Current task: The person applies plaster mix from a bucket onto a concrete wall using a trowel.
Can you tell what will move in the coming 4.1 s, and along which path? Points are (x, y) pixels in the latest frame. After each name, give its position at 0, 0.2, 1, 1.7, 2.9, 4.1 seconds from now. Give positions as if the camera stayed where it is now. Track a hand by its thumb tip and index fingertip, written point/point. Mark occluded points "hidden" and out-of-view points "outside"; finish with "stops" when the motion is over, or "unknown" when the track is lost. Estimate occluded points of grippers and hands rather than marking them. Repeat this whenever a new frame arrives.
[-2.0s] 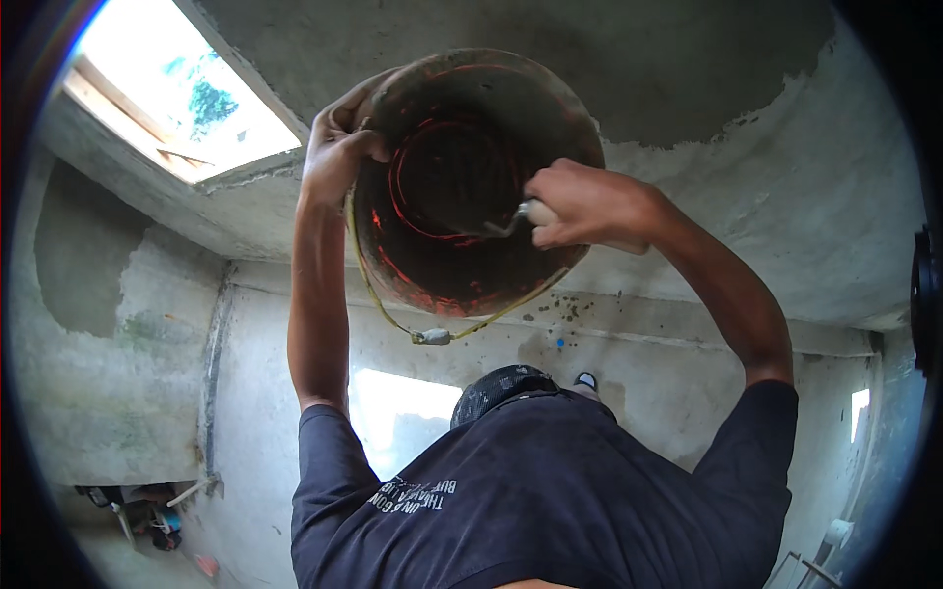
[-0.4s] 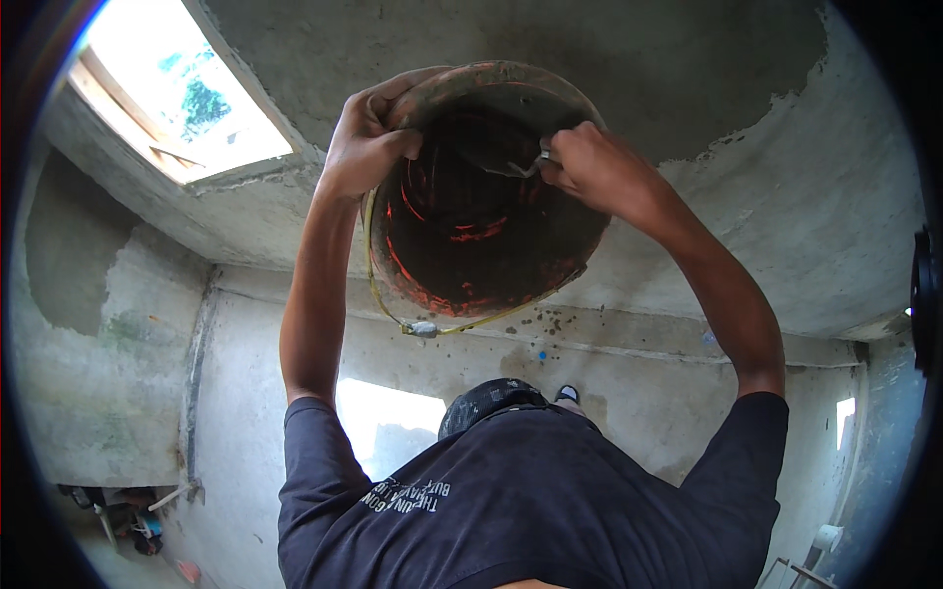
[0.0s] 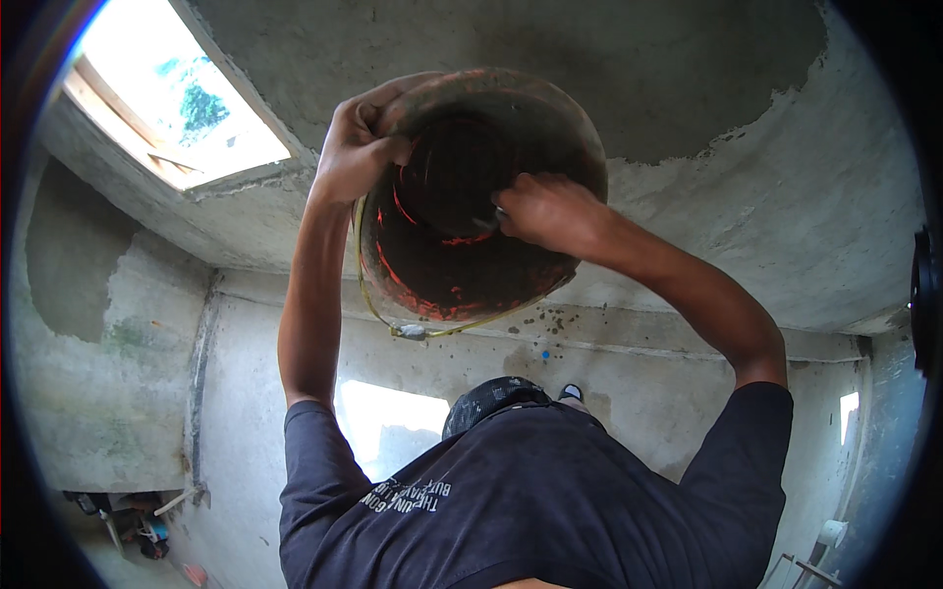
plaster-coated orange bucket: (480, 194) (477, 192) (482, 169) (477, 159) (468, 159) (467, 151)
wooden-handled trowel: (489, 219) (507, 214) (521, 147) (517, 200) (534, 181) (528, 139)
left hand: (405, 155)/(444, 87) (404, 147)/(435, 84) (398, 119)/(432, 47) (390, 102)/(423, 33) (382, 111)/(403, 43) (389, 113)/(392, 47)
right hand: (512, 225)/(515, 216) (541, 207)/(544, 198) (553, 163)/(561, 148) (545, 189)/(546, 167) (555, 179)/(562, 162) (550, 145)/(562, 135)

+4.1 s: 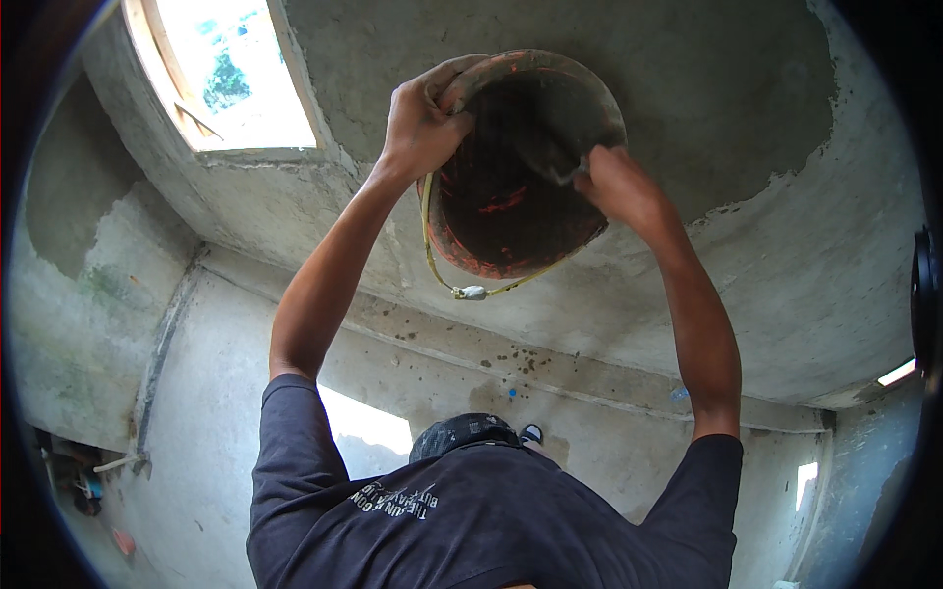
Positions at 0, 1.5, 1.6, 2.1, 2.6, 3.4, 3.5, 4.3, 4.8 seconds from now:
plaster-coated orange bucket: (522, 163) (562, 194) (573, 201) (599, 252) (620, 319) (622, 262) (627, 249) (640, 251) (648, 251)
wooden-handled trowel: (560, 171) (569, 223) (588, 200) (633, 285) (646, 356) (741, 271) (755, 256) (719, 215) (716, 226)
left hand: (468, 115)/(487, 64) (494, 146)/(515, 91) (505, 151)/(527, 95) (537, 203)/(557, 138) (583, 273)/(598, 214) (563, 237)/(564, 177) (567, 234)/(563, 170) (600, 263)/(571, 197) (615, 267)/(580, 203)
right hand: (578, 179)/(588, 173) (584, 229)/(592, 222) (595, 218)/(605, 213) (649, 304)/(652, 315) (660, 383)/(652, 390) (734, 314)/(723, 301) (743, 289)/(737, 275) (717, 247)/(724, 238) (726, 246)/(732, 246)

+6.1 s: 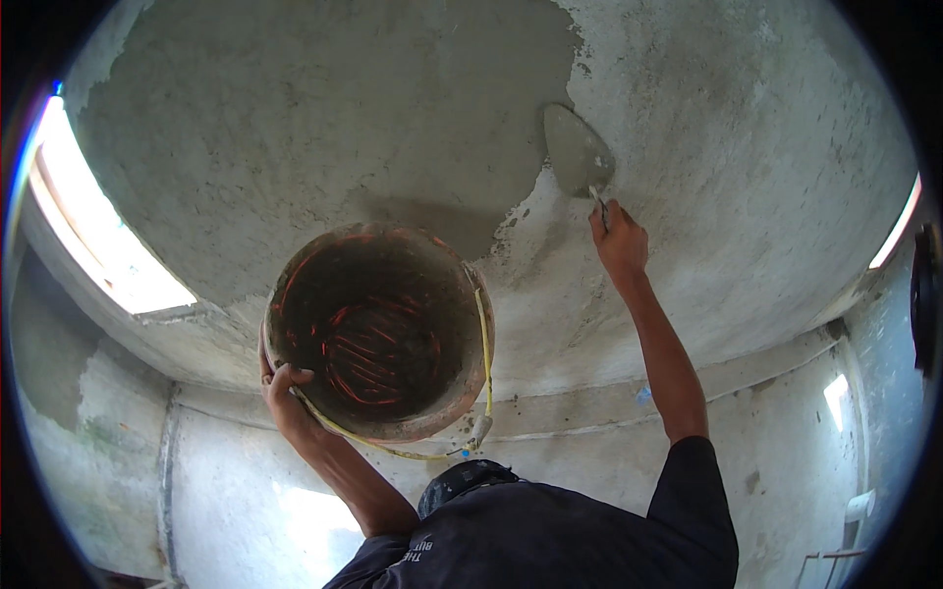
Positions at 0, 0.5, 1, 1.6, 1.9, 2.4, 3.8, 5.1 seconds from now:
plaster-coated orange bucket: (379, 333) (364, 327) (346, 345) (344, 348) (404, 353) (522, 372) (419, 365) (463, 354)
wooden-handled trowel: (586, 174) (579, 198) (541, 249) (563, 309) (531, 329) (644, 319) (568, 291) (627, 294)
left hand: (301, 377)/(276, 317) (277, 374)/(259, 315) (262, 384)/(250, 324) (268, 386)/(258, 319) (322, 386)/(309, 310) (429, 407)/(405, 341) (293, 331)/(337, 306) (368, 318)/(387, 283)
right hand: (592, 218)/(604, 218) (580, 240)/(592, 238) (556, 276)/(569, 276) (552, 337)/(558, 350) (541, 342)/(518, 353) (612, 379)/(604, 347) (546, 359)/(531, 312) (593, 333)/(592, 316)

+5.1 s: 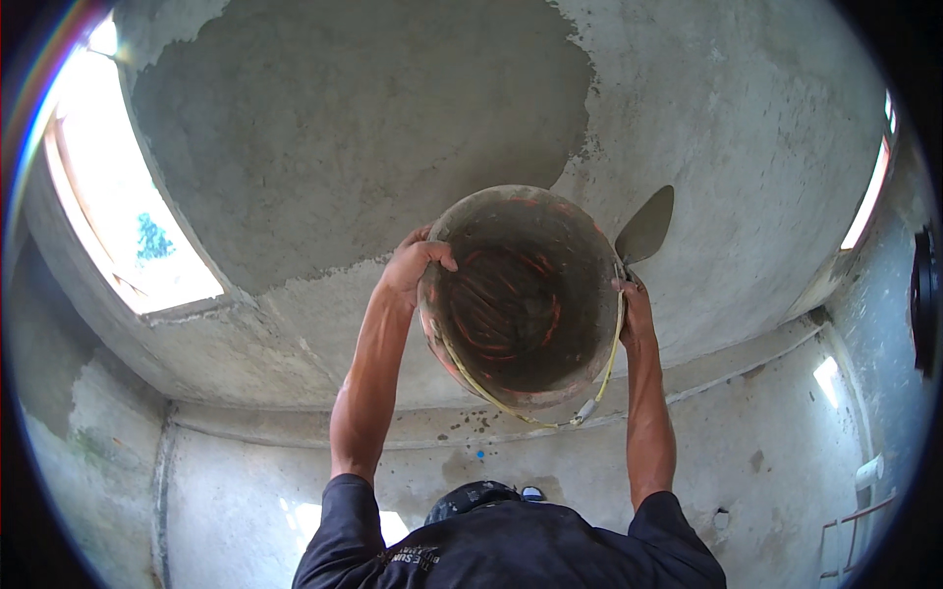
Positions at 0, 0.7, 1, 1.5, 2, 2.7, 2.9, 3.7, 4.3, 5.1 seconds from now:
plaster-coated orange bucket: (520, 296) (489, 265) (475, 278) (468, 280) (474, 297) (468, 284) (465, 283) (507, 281) (471, 282) (451, 275)
wooden-handled trowel: (635, 246) (560, 305) (531, 306) (500, 291) (496, 311) (475, 322) (523, 302) (645, 238) (635, 139) (605, 90)
left hand: (451, 259)/(463, 235) (433, 252)/(447, 219) (418, 265)/(434, 234) (412, 259)/(425, 229) (423, 268)/(440, 236) (416, 257)/(425, 237) (402, 257)/(408, 246) (434, 270)/(433, 244) (392, 290)/(386, 265) (358, 289)/(358, 250)
right hand: (615, 277)/(610, 269) (595, 324)/(577, 298) (575, 306)/(569, 288) (537, 279)/(531, 268) (529, 296)/(532, 296) (495, 348)/(497, 352) (541, 337)/(542, 345) (641, 278)/(625, 271) (640, 178)/(625, 183) (617, 134)/(618, 128)

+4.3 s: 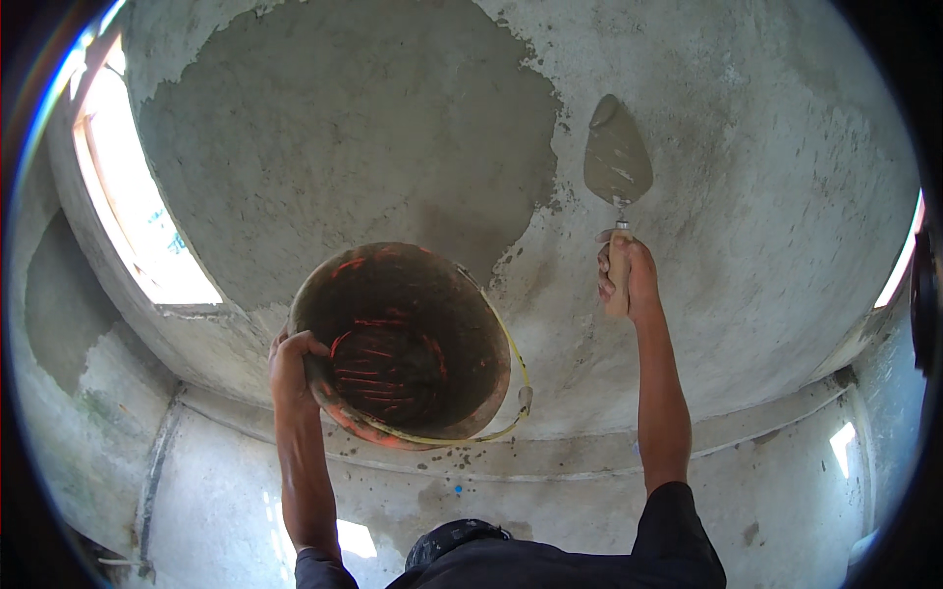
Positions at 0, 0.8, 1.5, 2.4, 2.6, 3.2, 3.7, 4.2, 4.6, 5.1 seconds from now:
plaster-coated orange bucket: (399, 346) (368, 341) (371, 345) (379, 347) (377, 351) (378, 355) (375, 355) (382, 356) (379, 355) (375, 361)
wooden-handled trowel: (619, 188) (589, 126) (593, 116) (541, 155) (546, 127) (608, 165) (612, 197) (590, 122) (613, 140) (598, 185)
left hand: (314, 347)/(317, 321) (278, 344)/(289, 306) (279, 344)/(289, 309) (292, 342)/(304, 307) (291, 347)/(303, 311) (295, 352)/(307, 319) (290, 355)/(299, 325) stops
right hand: (620, 238)/(604, 242) (599, 181)/(605, 173) (596, 167)/(602, 161) (579, 192)/(587, 167) (584, 177)/(593, 154) (650, 194)/(651, 170) (650, 226)/(653, 200) (626, 156)/(633, 136) (645, 185)/(651, 168) (632, 223)/(638, 203)

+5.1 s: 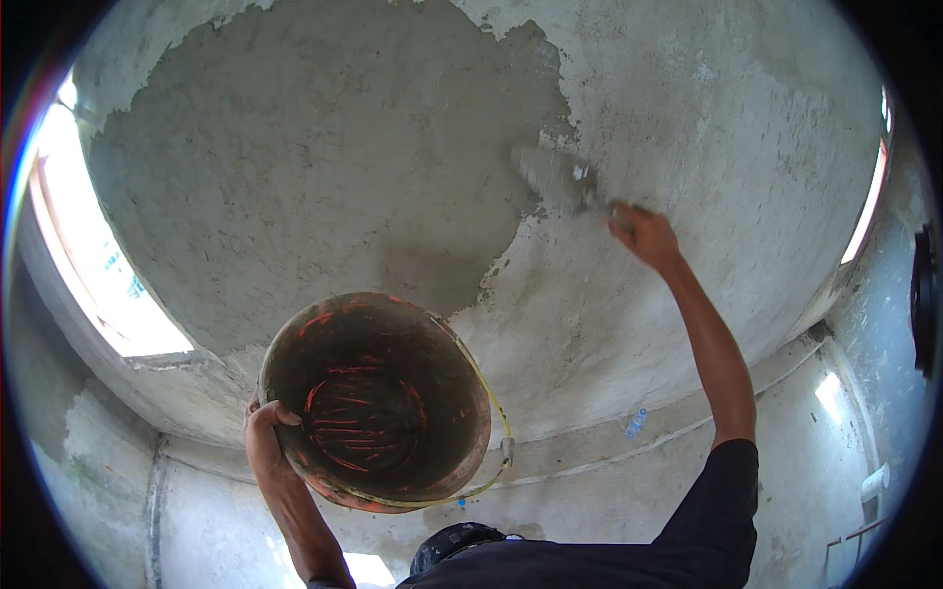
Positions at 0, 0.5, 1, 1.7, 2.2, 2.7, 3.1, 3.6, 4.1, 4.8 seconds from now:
plaster-coated orange bucket: (376, 402) (361, 398) (357, 406) (332, 418) (333, 419) (333, 418) (330, 422) (325, 418) (318, 420) (289, 437)
wooden-handled trowel: (575, 186) (535, 199) (532, 145) (494, 232) (530, 138) (551, 88) (503, 269) (558, 178) (507, 229) (416, 301)
left hand: (286, 416)/(283, 381) (273, 420)/(269, 385) (269, 424)/(266, 394) (259, 442)/(254, 407) (258, 445)/(252, 411) (263, 442)/(254, 411) (261, 445)/(252, 414) (264, 447)/(254, 419) (264, 456)/(253, 437) (250, 461)/(241, 439)
right hand: (612, 221)/(616, 200) (581, 218)/(584, 197) (561, 188)/(570, 168) (538, 249)/(540, 223) (548, 190)/(555, 165) (563, 144)/(579, 125) (537, 298)/(540, 274) (570, 223)/(585, 207) (542, 271)/(548, 250) (452, 318)/(457, 297)

